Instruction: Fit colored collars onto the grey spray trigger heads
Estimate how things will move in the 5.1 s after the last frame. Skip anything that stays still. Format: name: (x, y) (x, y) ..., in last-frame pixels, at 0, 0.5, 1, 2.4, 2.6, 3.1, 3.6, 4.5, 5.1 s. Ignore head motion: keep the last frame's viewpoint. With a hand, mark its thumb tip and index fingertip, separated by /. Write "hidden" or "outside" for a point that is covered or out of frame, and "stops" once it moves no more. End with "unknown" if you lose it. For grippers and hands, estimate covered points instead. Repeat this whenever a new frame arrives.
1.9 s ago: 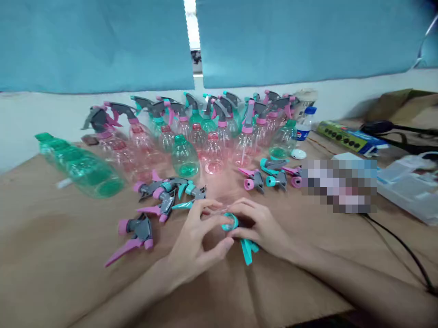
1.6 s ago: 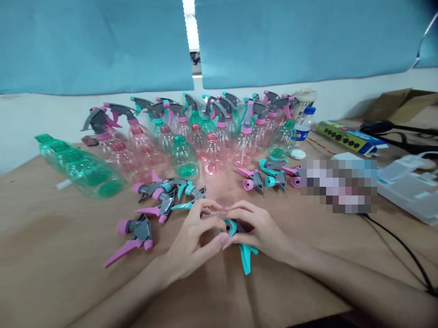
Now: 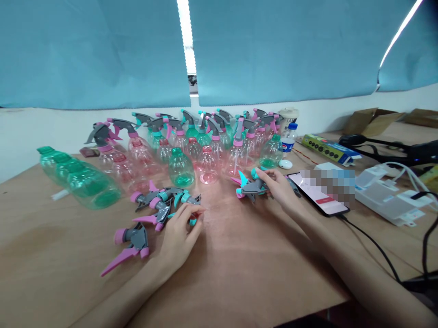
grey spray head with teal collar: (192, 201) (192, 208) (191, 206) (224, 217) stops
left hand: (200, 216)/(204, 216) (188, 206)/(193, 200) (196, 209)/(190, 197) (219, 236)/(224, 223) (219, 236)/(225, 220) (219, 234)/(226, 221) (215, 226)/(223, 220) (218, 227)/(226, 219) (219, 225)/(225, 217)
right hand: (257, 170)/(260, 175) (260, 171)/(269, 163) (231, 207)/(231, 204) (223, 227)/(221, 214) stops

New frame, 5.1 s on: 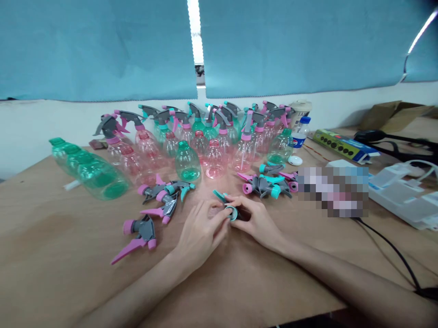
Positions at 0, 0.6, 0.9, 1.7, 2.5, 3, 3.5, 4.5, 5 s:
left hand: (226, 219)/(232, 212) (221, 217)/(232, 214) (219, 218)/(230, 219) (222, 227)/(226, 229) (218, 218)/(222, 217) (210, 210)/(216, 211) (223, 228)/(237, 224) (223, 229)/(230, 222) (222, 227)/(228, 226)
right hand: (228, 220)/(227, 210) (225, 224)/(223, 213) (224, 227)/(223, 216) (227, 228)/(225, 223) (226, 223)/(229, 212) (226, 224)/(229, 213) (224, 232)/(224, 219) stops

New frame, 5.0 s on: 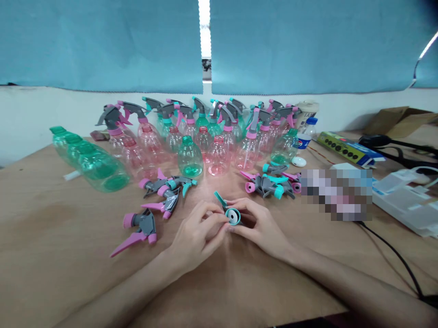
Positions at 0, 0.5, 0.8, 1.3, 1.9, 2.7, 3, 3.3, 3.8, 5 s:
grey spray head with teal collar: (234, 215) (234, 216) (233, 217) (234, 216) (233, 218) (232, 217) (235, 217) (234, 218) (235, 215) (269, 182)
left hand: (224, 225)/(231, 224) (233, 237)/(238, 230) (234, 237)/(237, 229) (230, 229)/(233, 220) (234, 234)/(236, 232) (228, 229)/(232, 221) (233, 235)/(237, 227) (229, 231)/(232, 227) (230, 236)/(239, 223) (213, 211)/(218, 210)
right hand: (227, 229)/(227, 213) (228, 228)/(226, 214) (229, 227)/(228, 214) (229, 226)/(229, 216) (229, 229)/(227, 220) (229, 227)/(228, 219) (229, 230)/(227, 219) (229, 229)/(227, 220) (230, 226)/(229, 217) (253, 193)/(263, 174)

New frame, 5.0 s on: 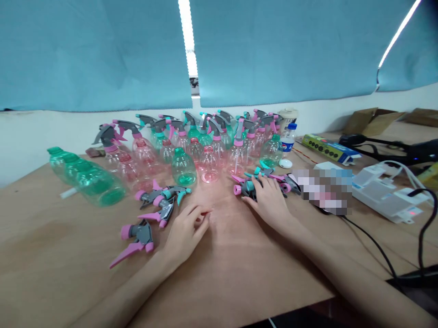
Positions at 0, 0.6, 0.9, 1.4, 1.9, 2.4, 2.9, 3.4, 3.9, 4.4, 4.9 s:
grey spray head with teal collar: (255, 186) (244, 186) stops
grey spray head with teal collar: (175, 191) (173, 194) (175, 196) (210, 213) (219, 216) (217, 217) (213, 218) (215, 220) (218, 221) (218, 221) (219, 217)
white round gasket insert: hidden hidden hidden hidden hidden (212, 214) (215, 213) (217, 215) (219, 216) (219, 216) (221, 212)
left hand: (206, 217)/(211, 215) (189, 204)/(186, 192) (192, 206)/(185, 192) (223, 236)/(222, 218) (211, 223)/(213, 206) (212, 221)/(213, 206) (213, 220)/(214, 212) (211, 221)/(215, 219) (215, 222)/(218, 219) (217, 226)/(221, 217) (216, 227)/(222, 211)
right hand: (245, 197)/(252, 179) (231, 204)/(235, 182) (230, 208)/(232, 188) (225, 216)/(221, 204) (221, 221)/(216, 205) (220, 223)/(213, 207) (219, 226)/(215, 214) (219, 226)/(216, 216) (218, 225)/(216, 220) (220, 225)/(215, 219) (223, 217)/(215, 205)

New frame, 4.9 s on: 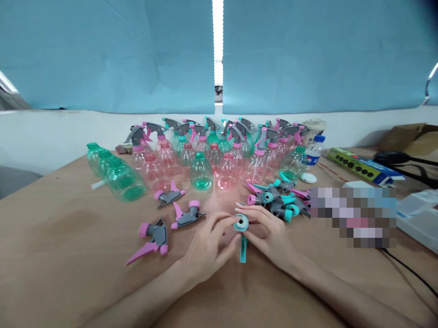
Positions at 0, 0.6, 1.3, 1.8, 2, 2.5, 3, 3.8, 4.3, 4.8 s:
white round gasket insert: (241, 221) (241, 223) (242, 223) (242, 226) (241, 227) (243, 223) (242, 228) (242, 227) (240, 229) (240, 230)
left hand: (234, 237)/(242, 221) (235, 239)/(245, 223) (238, 239)/(246, 225) (233, 237)/(241, 226) (234, 236)/(241, 225) (238, 241)/(243, 223) (238, 241)/(246, 229) (237, 238)/(244, 227) (231, 233)/(239, 229) (231, 233)/(237, 231)
right hand: (242, 227)/(235, 213) (243, 229)/(235, 214) (244, 229)/(235, 215) (243, 232)/(235, 217) (243, 231)/(236, 218) (244, 229)/(239, 217) (243, 233)/(235, 218) (245, 230)/(236, 217) (241, 234)/(235, 224) (241, 236)/(233, 226)

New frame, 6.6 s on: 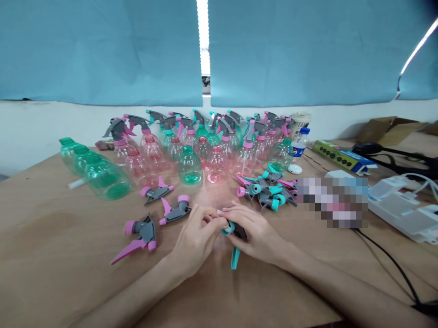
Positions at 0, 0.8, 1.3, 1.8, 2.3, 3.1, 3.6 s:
grey spray head with teal collar: (234, 231) (232, 237) (234, 233) (233, 233) (232, 235) (231, 240) (232, 240)
white round gasket insert: hidden hidden hidden (217, 215) (224, 224) (228, 232) (231, 233)
left hand: (219, 223)/(227, 225) (219, 225)/(225, 226) (210, 217)/(217, 220) (218, 215)/(218, 216) (224, 220)/(230, 218) (226, 223)/(226, 228) (226, 229)/(228, 231)
right hand: (229, 232)/(219, 220) (224, 246)/(223, 222) (227, 238)/(228, 216) (227, 236)/(227, 215) (227, 240)/(226, 216) (224, 248)/(228, 219) (227, 246)/(230, 223)

